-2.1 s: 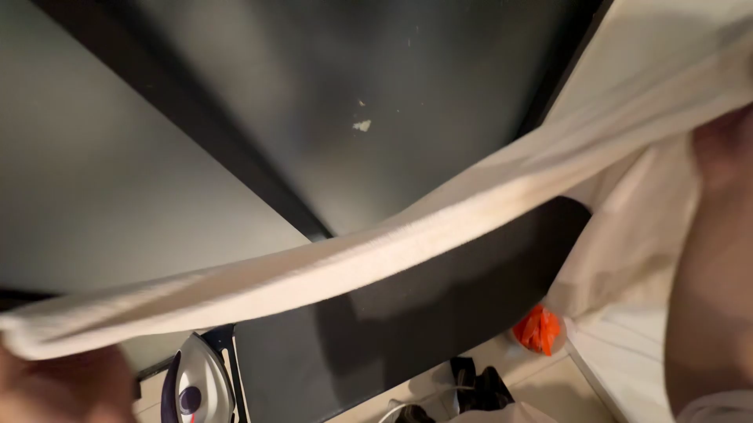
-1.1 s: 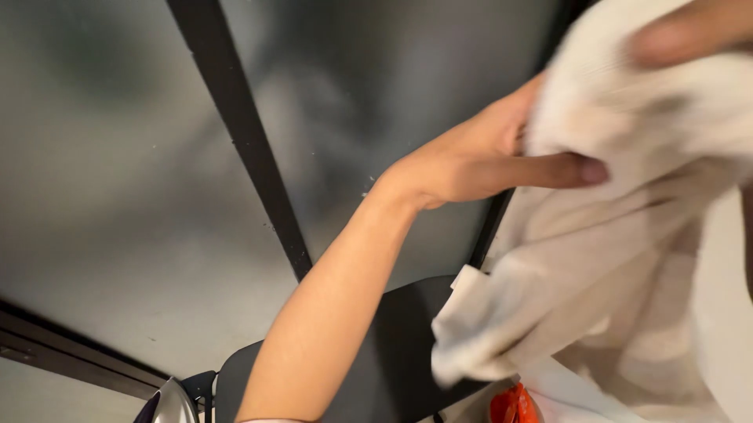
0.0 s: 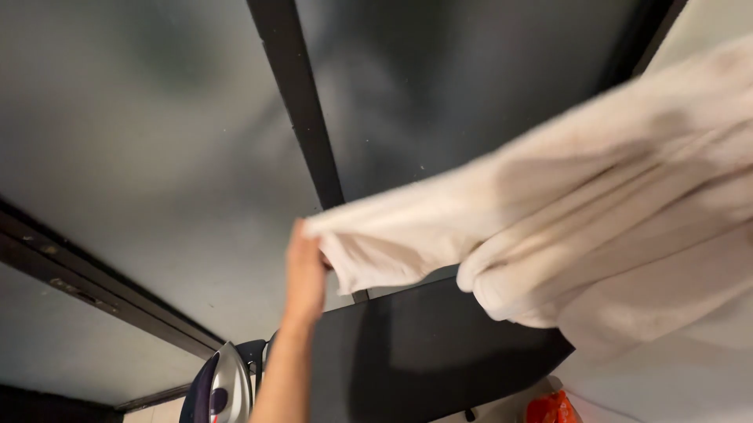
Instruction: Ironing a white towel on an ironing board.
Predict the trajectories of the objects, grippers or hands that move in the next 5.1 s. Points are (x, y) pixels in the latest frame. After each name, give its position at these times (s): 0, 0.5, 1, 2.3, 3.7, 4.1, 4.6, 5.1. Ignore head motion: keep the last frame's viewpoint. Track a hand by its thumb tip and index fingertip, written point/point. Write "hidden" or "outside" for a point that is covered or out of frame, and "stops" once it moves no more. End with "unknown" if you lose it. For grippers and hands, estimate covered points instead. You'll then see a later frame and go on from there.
white towel: (576, 223) (415, 236) (467, 305) (492, 337) (470, 327) (455, 322) (476, 323) (458, 322)
left hand: (317, 232)/(329, 234) (161, 183)/(142, 174) (293, 207)/(283, 197) outside (355, 387)/(335, 371) (340, 390)/(318, 372) (307, 307)/(297, 315) (361, 351)/(339, 333)

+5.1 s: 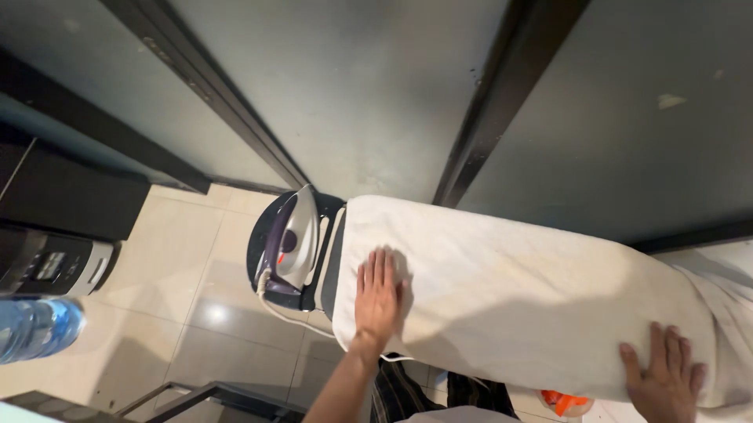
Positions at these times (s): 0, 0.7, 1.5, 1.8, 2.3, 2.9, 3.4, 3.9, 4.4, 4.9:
white towel: (524, 300) (486, 286) (528, 320) stops
clear spray bottle with blue nozzle: hidden outside outside outside outside (295, 377) (561, 374) outside (518, 385) (499, 401)
left hand: (404, 279)/(387, 252) (345, 343)/(342, 337) outside outside outside outside (442, 332)/(449, 315) (438, 321)/(445, 307) (355, 343)/(362, 329) (317, 371)/(325, 368)
right hand: (623, 350)/(656, 325) (526, 299)/(542, 288) outside outside outside outside (548, 360)/(550, 336) outside (506, 368)/(512, 362) (477, 411)/(483, 399)

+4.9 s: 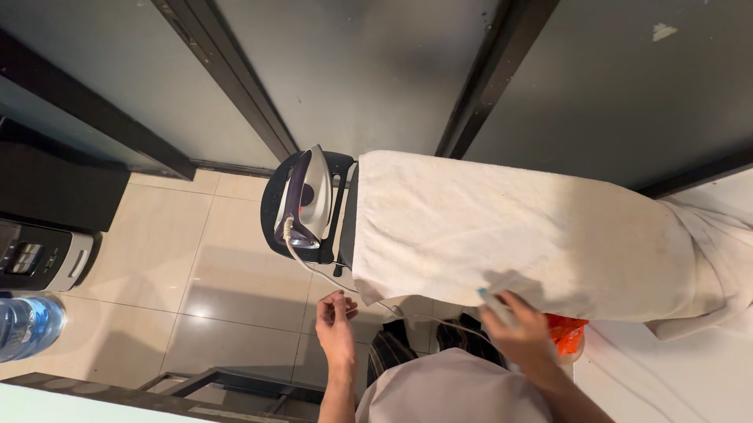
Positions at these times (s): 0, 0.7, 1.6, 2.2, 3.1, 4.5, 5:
white towel: (518, 241) (525, 241) (496, 252) (304, 334) stops
clear spray bottle with blue nozzle: (500, 317) (475, 263) (446, 223) (364, 300) outside outside outside
left hand: (338, 295)/(344, 294) (358, 298)/(357, 296) (347, 306)/(353, 303) (370, 347)/(339, 325) outside outside (286, 231)/(260, 218)
right hand: (487, 310)/(492, 299) (453, 235)/(456, 226) (409, 201)/(418, 188) (330, 330)/(327, 304) outside outside (318, 220)/(315, 195)

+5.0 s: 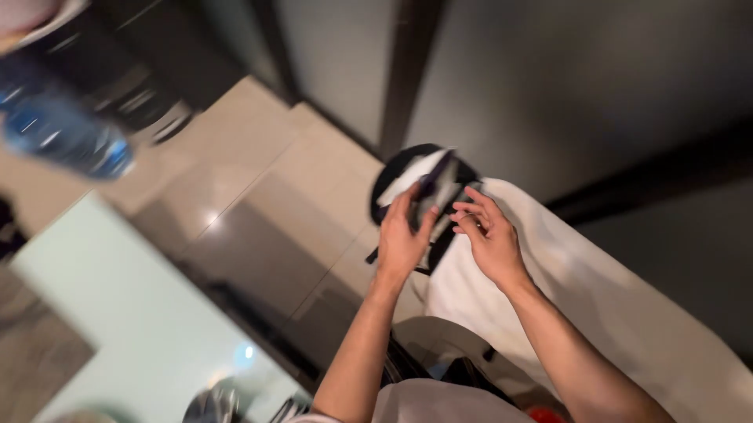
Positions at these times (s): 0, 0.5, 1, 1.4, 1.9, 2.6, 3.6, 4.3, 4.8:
white towel: (576, 305) (576, 305) (576, 305) (616, 337) (610, 349) (609, 340) (612, 346) (598, 330) (598, 327)
white and purple iron: (421, 188) (439, 203) (514, 237) (627, 346) (524, 323) (511, 316) (532, 293) (489, 322) (494, 316)
left hand: (434, 208)/(416, 182) (455, 200)/(450, 179) (543, 290)/(549, 247) (441, 306)/(417, 294) (429, 303)/(429, 309) (429, 300)/(423, 303) (432, 296)/(429, 299) (419, 310)/(417, 306) (421, 308)/(419, 304)
right hand: (461, 214)/(466, 190) (514, 232)/(513, 218) (545, 233)/(538, 246) (649, 351)/(654, 352) (513, 327)/(525, 310) (499, 320)/(509, 302) (513, 286)/(527, 271) (469, 337)/(482, 317) (473, 327)/(489, 311)

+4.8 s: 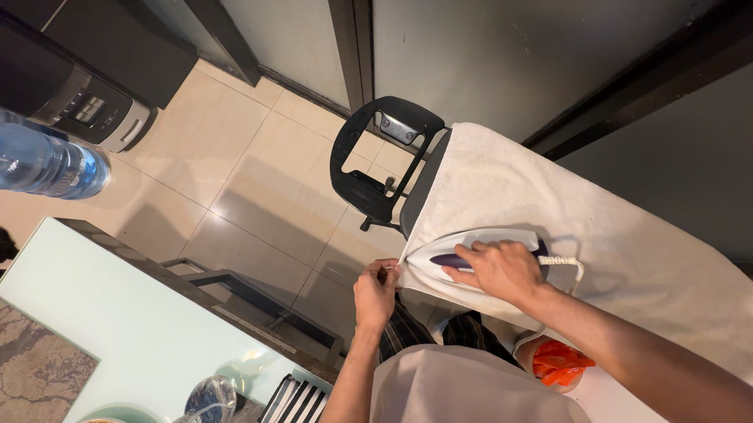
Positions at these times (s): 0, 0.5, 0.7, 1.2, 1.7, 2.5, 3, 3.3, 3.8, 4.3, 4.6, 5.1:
white towel: (576, 247) (577, 247) (581, 247) (581, 247) (572, 259) (556, 257) (555, 257) (557, 256) (554, 254) (561, 259) (574, 267) (587, 248)
white and purple iron: (473, 258) (476, 261) (485, 250) (487, 244) (496, 229) (514, 189) (510, 193) (518, 173) (517, 172) (547, 198) (598, 227) (572, 289)
right hand: (446, 275)/(462, 255) (453, 272)/(463, 253) (454, 263)/(466, 239) (457, 252)/(470, 231) (469, 231)/(485, 213) (488, 181)/(508, 168) (485, 193)/(502, 175) (491, 154)/(513, 144) (490, 155)/(511, 145) (526, 188)/(545, 176) (582, 217)/(600, 202) (552, 306)/(566, 286)

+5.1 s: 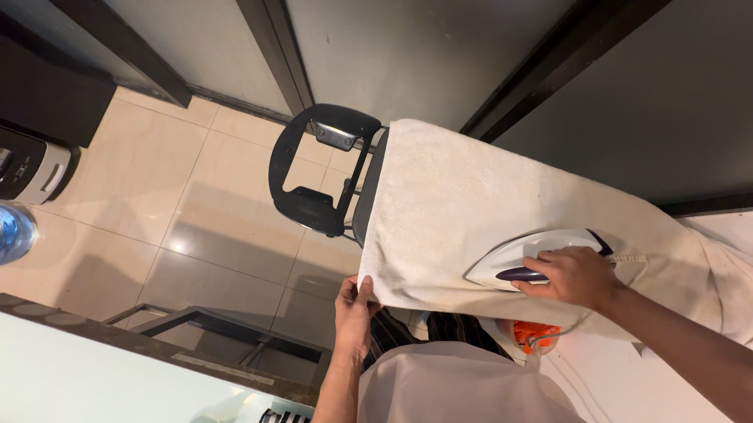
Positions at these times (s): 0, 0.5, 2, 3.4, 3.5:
white towel: (541, 223) (541, 244) (533, 232) (532, 223) (531, 223)
white and purple iron: (535, 264) (555, 191) (441, 212) (432, 203) (434, 201)
left hand: (368, 277)/(373, 278) (361, 276)/(365, 279) (362, 266)/(361, 272) stops
right hand: (519, 285)/(530, 263) (536, 167)/(556, 162) (414, 226)/(425, 206) (410, 235)/(414, 208) (410, 229)/(418, 205)

